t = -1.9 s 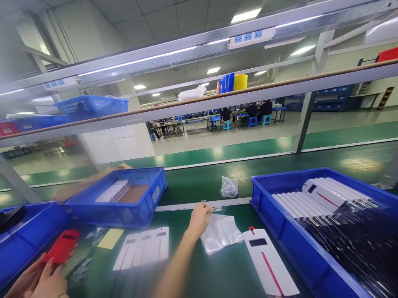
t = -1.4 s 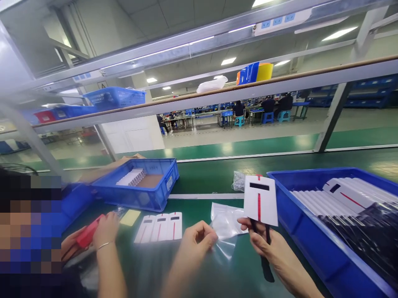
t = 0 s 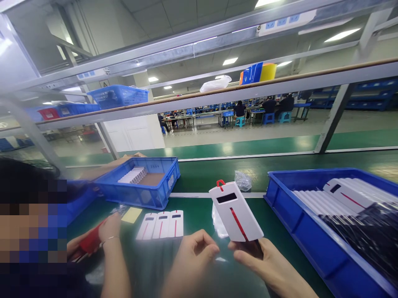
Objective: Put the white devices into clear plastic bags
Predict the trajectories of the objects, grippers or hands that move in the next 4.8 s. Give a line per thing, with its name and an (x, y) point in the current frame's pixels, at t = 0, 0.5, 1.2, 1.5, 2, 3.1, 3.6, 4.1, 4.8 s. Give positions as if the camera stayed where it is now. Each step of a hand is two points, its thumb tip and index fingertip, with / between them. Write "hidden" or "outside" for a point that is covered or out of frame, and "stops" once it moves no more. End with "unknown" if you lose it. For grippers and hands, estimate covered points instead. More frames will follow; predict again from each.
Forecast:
white device with red stripe and black cables: (236, 213) (236, 216) (237, 216) (233, 222) (239, 214) (223, 226) (225, 226) (223, 223) (223, 221)
clear plastic bag: (225, 257) (225, 257) (222, 247) (225, 259) (227, 252) (229, 268) (233, 274) (239, 264) (235, 265)
left hand: (219, 244)/(215, 254) (220, 246)/(216, 256) (217, 243)/(215, 242) (226, 246)/(225, 258) (223, 254)/(223, 260) (123, 202)/(120, 221) (232, 265)/(228, 269) (229, 258)/(229, 272) (230, 262)/(224, 274)
right hand: (230, 245)/(232, 250) (227, 244)/(229, 251) (224, 250)/(235, 260) (225, 253)/(230, 259) (231, 248)/(240, 257) (230, 269)/(236, 269) (237, 271)/(240, 269) (227, 262)/(234, 267) (228, 269)/(226, 259)

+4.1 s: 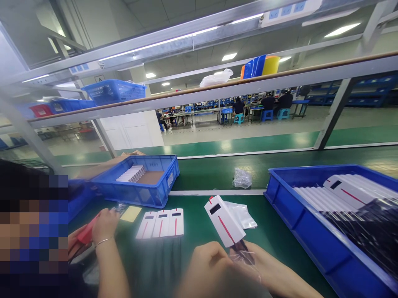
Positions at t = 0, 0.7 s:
right hand: (229, 261)/(236, 265) (230, 268)/(228, 258)

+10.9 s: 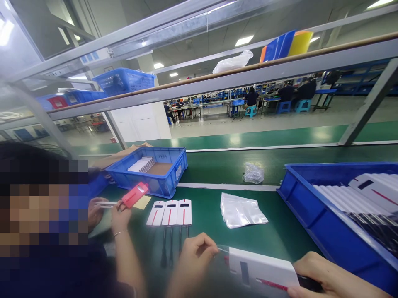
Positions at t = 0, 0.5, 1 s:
white device with red stripe and black cables: hidden (261, 273) (243, 217)
clear plastic bag: (239, 265) (238, 266) (230, 259)
left hand: (217, 245)/(217, 257) (216, 261)/(220, 265) (221, 252)/(226, 258)

